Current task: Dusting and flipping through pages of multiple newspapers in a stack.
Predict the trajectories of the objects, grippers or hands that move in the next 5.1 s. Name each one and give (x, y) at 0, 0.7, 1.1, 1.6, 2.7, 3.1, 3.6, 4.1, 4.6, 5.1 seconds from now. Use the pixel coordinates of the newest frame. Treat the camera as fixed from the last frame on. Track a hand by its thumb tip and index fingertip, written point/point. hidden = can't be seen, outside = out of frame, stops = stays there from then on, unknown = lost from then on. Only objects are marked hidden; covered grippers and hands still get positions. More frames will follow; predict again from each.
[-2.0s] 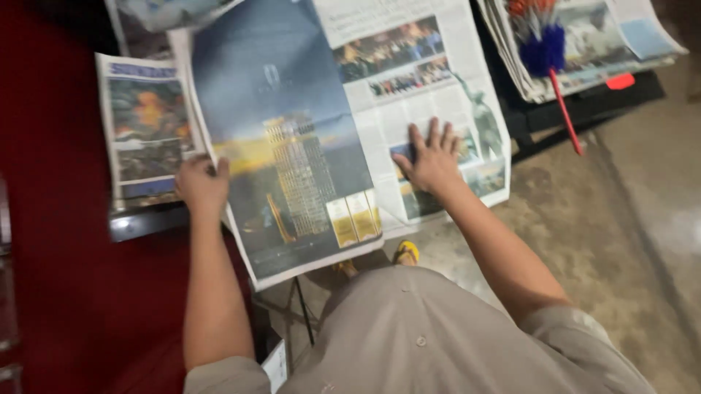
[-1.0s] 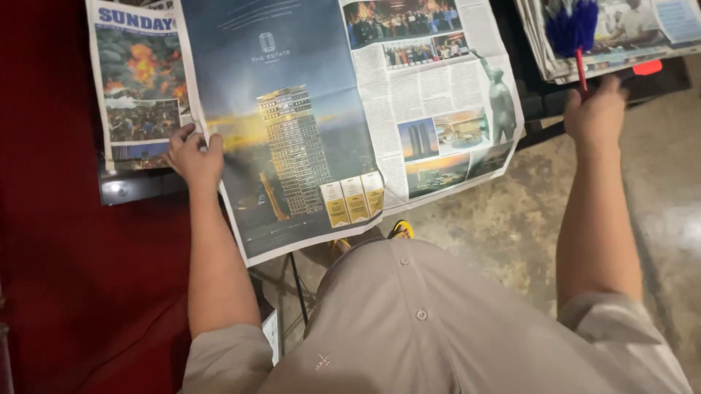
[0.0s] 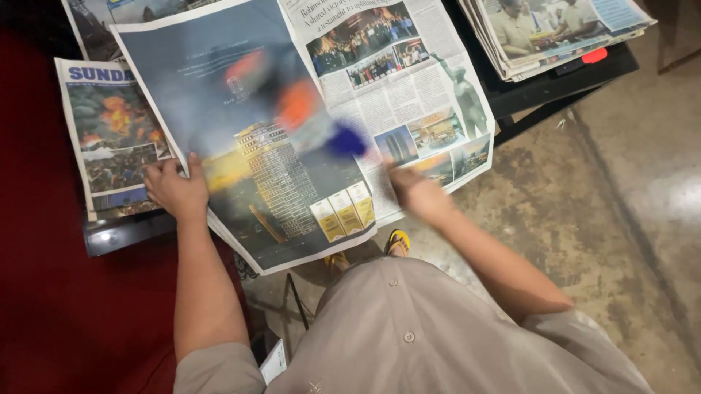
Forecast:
multicolored feather duster with red handle: (326, 130) (396, 133) (512, 85) (541, 19) (537, 21) (537, 21) (537, 21) (537, 21) (537, 21) (531, 27)
Manila Bulletin newspaper, 'Marcos' gift to patients' headline: (323, 109) (322, 109) (322, 105) (324, 108) (324, 117) (315, 128) (344, 117) (322, 118) (324, 118) (329, 116)
left hand: (195, 157)/(182, 165) (194, 156)/(181, 167) (194, 156)/(182, 167) (194, 157)/(181, 166) (294, 157)/(277, 142) (306, 126)/(300, 124) (270, 137)/(266, 145) (213, 185)/(199, 185) (179, 163)/(171, 168) (180, 157)/(173, 169)
right hand: (397, 188)/(388, 175) (460, 207)/(450, 194) (522, 169)/(526, 142) (535, 104)/(544, 87) (466, 134)/(472, 130) (330, 228)/(333, 223) (361, 146)/(375, 115) (384, 142)/(401, 121) (373, 141)/(384, 113) (531, 97)/(550, 90)

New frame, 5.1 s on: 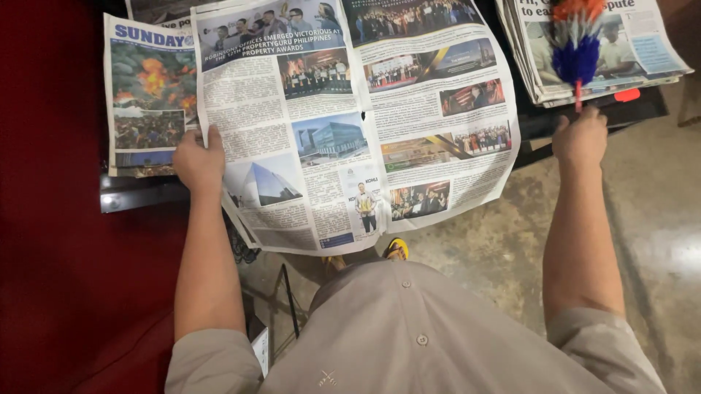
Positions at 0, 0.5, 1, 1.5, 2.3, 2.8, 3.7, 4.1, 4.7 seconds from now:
multicolored feather duster with red handle: (576, 49) (303, 149) (380, 159) (425, 162) (587, 42) stops
Manila Bulletin newspaper, 'Marcos' gift to patients' headline: (361, 109) (365, 108) (361, 104) (356, 102) (365, 107) (370, 110) (307, 136) (315, 141) (362, 140)
left hand: (213, 128)/(204, 139) (220, 145)/(203, 134) (219, 135)/(210, 135) (217, 133)/(210, 135) (230, 192)/(207, 196) (244, 203)/(233, 201) (246, 203)/(234, 197) (273, 212)/(260, 206) (308, 191)/(294, 176)
right hand: (564, 119)/(584, 115) (389, 202)/(373, 180) (450, 224)/(444, 207) (473, 231)/(469, 219) (528, 155)/(536, 154) (514, 158)/(516, 152) (341, 161)/(337, 160) (400, 189)/(403, 194) (447, 205)/(448, 208)

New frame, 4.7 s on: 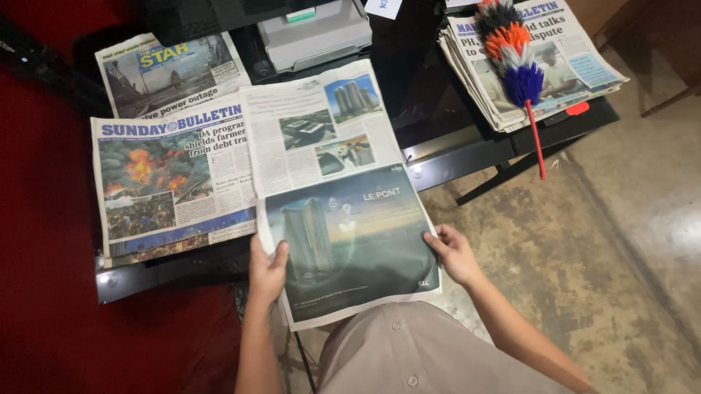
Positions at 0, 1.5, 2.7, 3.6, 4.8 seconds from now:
multicolored feather duster with red handle: (520, 72) (520, 72) (358, 149) (476, 124) (476, 79)
Manila Bulletin newspaper, 'Marcos' gift to patients' headline: (334, 188) (317, 169) (333, 135) (341, 140) (265, 124)
left hand: (290, 245)/(274, 232) (247, 270)/(223, 272) (248, 211)/(223, 203) (327, 173)/(312, 167) (198, 172)/(180, 172)
right hand: (425, 235)/(426, 238) (442, 132)/(452, 132) (418, 212)/(413, 202) (491, 208)/(493, 187) (486, 160)/(485, 150)

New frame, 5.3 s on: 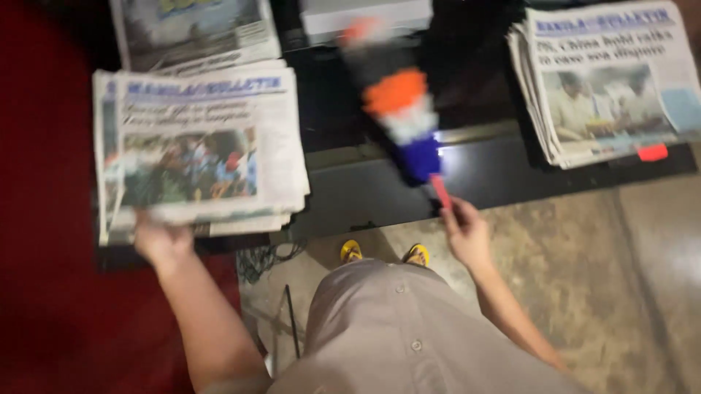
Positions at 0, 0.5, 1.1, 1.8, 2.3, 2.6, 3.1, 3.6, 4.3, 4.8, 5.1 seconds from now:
multicolored feather duster with red handle: (412, 137) (496, 107) (483, 103) (483, 103) (483, 103) (485, 102) (452, 138) (470, 146) outside (428, 143) (395, 164)
Manila Bulletin newspaper, 'Marcos' gift to patients' headline: (203, 148) (198, 143) (188, 143) stops
Manila Bulletin newspaper, 'PH, China hold talks' headline: (608, 82) (608, 82) (608, 82) (616, 82) (462, 153) (408, 166) (393, 175) (393, 183) (507, 99) (386, 92) (390, 99)
left hand: (142, 209)/(141, 192) (160, 171)/(137, 159) (439, 185)/(449, 179) (485, 170)/(482, 164) (375, 137)/(369, 121) (338, 152)/(342, 143) (326, 149)/(329, 142) (344, 228)/(323, 204) (352, 137)/(349, 115) (308, 65)/(281, 67) (331, 112)/(324, 88)
right hand: (445, 214)/(447, 200) (509, 198)/(512, 174) (539, 156)/(548, 136) (544, 136)/(543, 128) (426, 221)/(431, 217) (493, 181)/(507, 170) (478, 218)/(478, 212) (482, 229)/(485, 219) (617, 240)/(627, 228) (452, 224)/(450, 219) (452, 239)/(447, 225)

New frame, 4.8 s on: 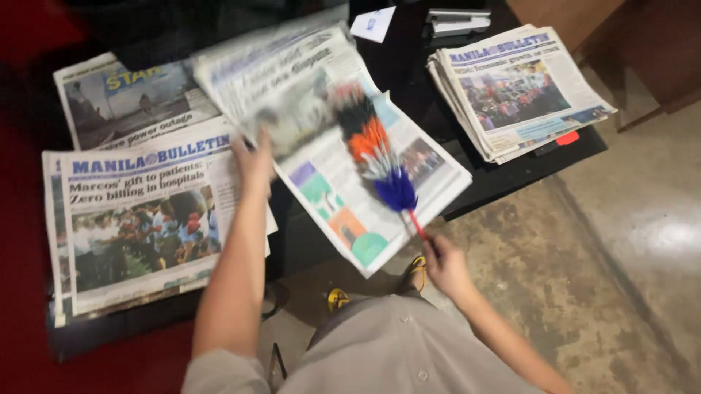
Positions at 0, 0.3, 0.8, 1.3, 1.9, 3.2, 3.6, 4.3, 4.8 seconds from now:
multicolored feather duster with red handle: (387, 175) (361, 199) (425, 178) (383, 153) (426, 140) (497, 154) (483, 169) (366, 225) (382, 198)
Manila Bulletin newspaper, 'PH, China hold talks' headline: (340, 137) (345, 142) (356, 147) (372, 152) (355, 163) (348, 170) (349, 179) (273, 195) (294, 189)
left hand: (264, 127)/(240, 132) (293, 164)/(283, 144) (303, 158)/(300, 142) (313, 166)/(315, 146) (299, 154)/(294, 135) (401, 254)/(404, 246) (391, 246)/(382, 253) (210, 317)/(203, 319) (168, 354)/(162, 321)
right hand: (425, 244)/(422, 240) (429, 258)/(421, 246) (462, 243)/(458, 236) (442, 231)/(436, 219) (459, 216)/(459, 206) (523, 229)/(518, 223) (513, 245)/(508, 241) (433, 280)/(416, 259) (432, 278)/(423, 253)

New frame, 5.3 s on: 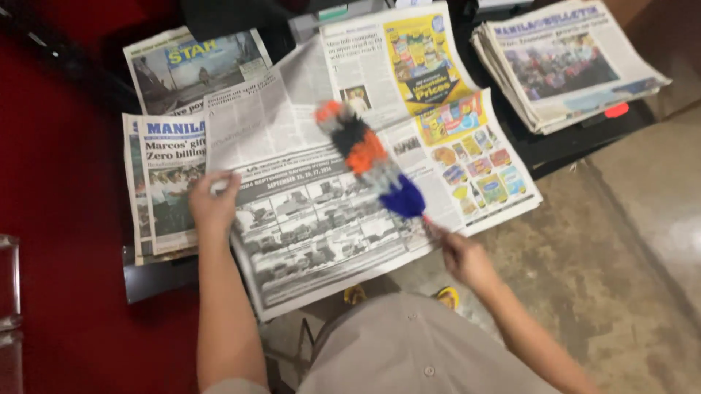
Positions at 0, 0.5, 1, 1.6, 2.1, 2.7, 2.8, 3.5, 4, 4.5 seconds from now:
multicolored feather duster with red handle: (390, 184) (349, 174) (366, 155) (523, 59) (540, 48) stops
Manila Bulletin newspaper, 'PH, China hold talks' headline: (356, 153) (356, 148) (358, 143) (355, 140) (362, 121) (357, 123) (352, 123) (352, 130) (352, 141) (361, 152)
left hand: (241, 179)/(230, 178) (240, 190)/(229, 182) (242, 186)/(232, 178) (235, 178)/(227, 175) (221, 171)/(213, 171) (223, 157)/(214, 154) (220, 160)/(213, 159) (215, 179)/(210, 176) (226, 180)/(212, 166) (220, 143)/(225, 165)
right hand: (446, 252)/(438, 243) (421, 228)/(403, 204) (426, 216)/(419, 196) (543, 130)/(544, 103) (448, 142)/(471, 121) (441, 138)/(463, 120) (434, 140)/(456, 117) (534, 171)/(538, 164) (479, 123)/(489, 110) (270, 272)/(265, 261)

